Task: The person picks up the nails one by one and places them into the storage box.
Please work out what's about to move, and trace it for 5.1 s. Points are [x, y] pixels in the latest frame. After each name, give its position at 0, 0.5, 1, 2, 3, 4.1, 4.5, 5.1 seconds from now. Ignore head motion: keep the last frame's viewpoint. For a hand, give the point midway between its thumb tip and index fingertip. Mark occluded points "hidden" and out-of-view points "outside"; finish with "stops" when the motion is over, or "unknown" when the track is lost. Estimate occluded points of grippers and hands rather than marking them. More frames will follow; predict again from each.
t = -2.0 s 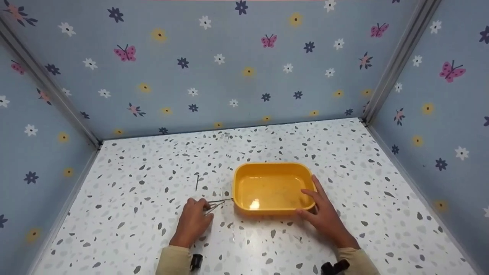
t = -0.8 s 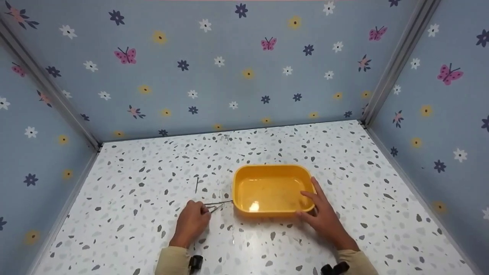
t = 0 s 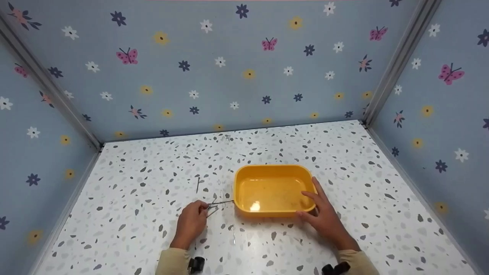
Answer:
thin metal nail: [210, 205] [210, 203] [208, 201] [212, 201] [220, 196] [243, 191] [249, 190] [259, 188]
left hand: [202, 205] [202, 205] [201, 207] [207, 206] [218, 200] [241, 196] [245, 194] [252, 192]

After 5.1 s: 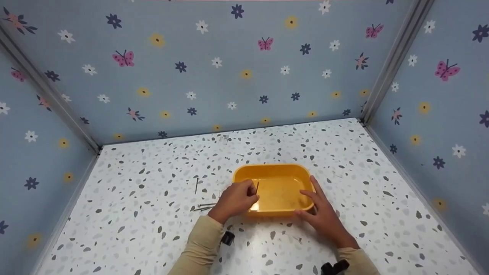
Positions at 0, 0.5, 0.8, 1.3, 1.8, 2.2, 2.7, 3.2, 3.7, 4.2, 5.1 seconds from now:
thin metal nail: [257, 188] [270, 185] [274, 185] [276, 186] [277, 192] [269, 191] stops
left hand: [250, 192] [261, 190] [264, 189] [264, 188] [264, 188] [267, 183] [273, 185] [268, 191] [261, 189] [246, 185] [218, 185]

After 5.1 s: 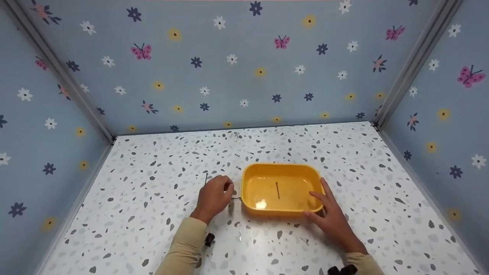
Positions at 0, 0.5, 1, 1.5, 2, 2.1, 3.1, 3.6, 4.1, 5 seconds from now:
left hand: [227, 182] [207, 181] [199, 177] [198, 178] [197, 180] [197, 181] [198, 183] [198, 183] [198, 183] [207, 179]

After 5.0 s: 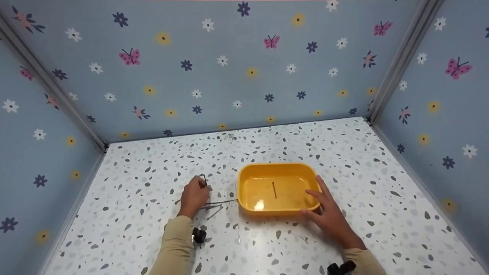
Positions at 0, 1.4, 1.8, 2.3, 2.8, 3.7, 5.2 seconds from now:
thin metal nail: [205, 180] [218, 173] [221, 172] [225, 170] [225, 171] [248, 169] [271, 191]
left hand: [203, 182] [219, 175] [221, 173] [224, 172] [226, 171] [249, 174] [265, 193]

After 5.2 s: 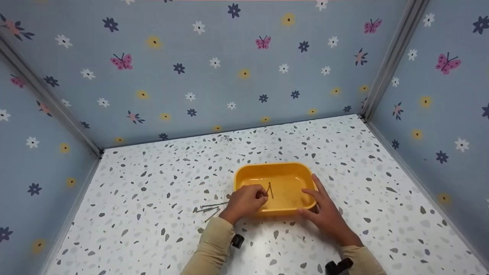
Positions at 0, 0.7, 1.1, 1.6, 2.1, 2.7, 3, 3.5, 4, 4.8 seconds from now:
thin metal nail: [267, 191] [269, 195] [269, 196] [270, 196] [271, 207] [272, 206] hidden hidden hidden hidden
left hand: [261, 194] [262, 197] [262, 197] [263, 196] [262, 196] [262, 197] [262, 195] [262, 190] [252, 186] [226, 180]

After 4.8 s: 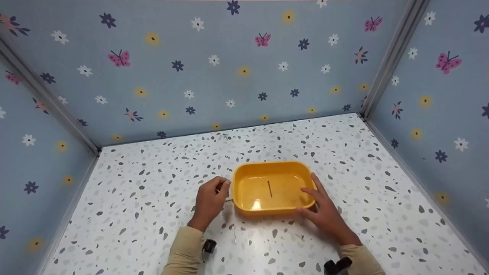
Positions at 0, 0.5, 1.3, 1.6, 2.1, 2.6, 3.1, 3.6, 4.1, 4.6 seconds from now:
thin metal nail: hidden hidden [217, 202] [217, 202] [218, 202] [218, 200] [217, 198] [216, 196] [218, 193] [220, 191]
left hand: [224, 179] [214, 192] [214, 197] [214, 198] [216, 199] [212, 200] [211, 198] [212, 191] [216, 189] [218, 186]

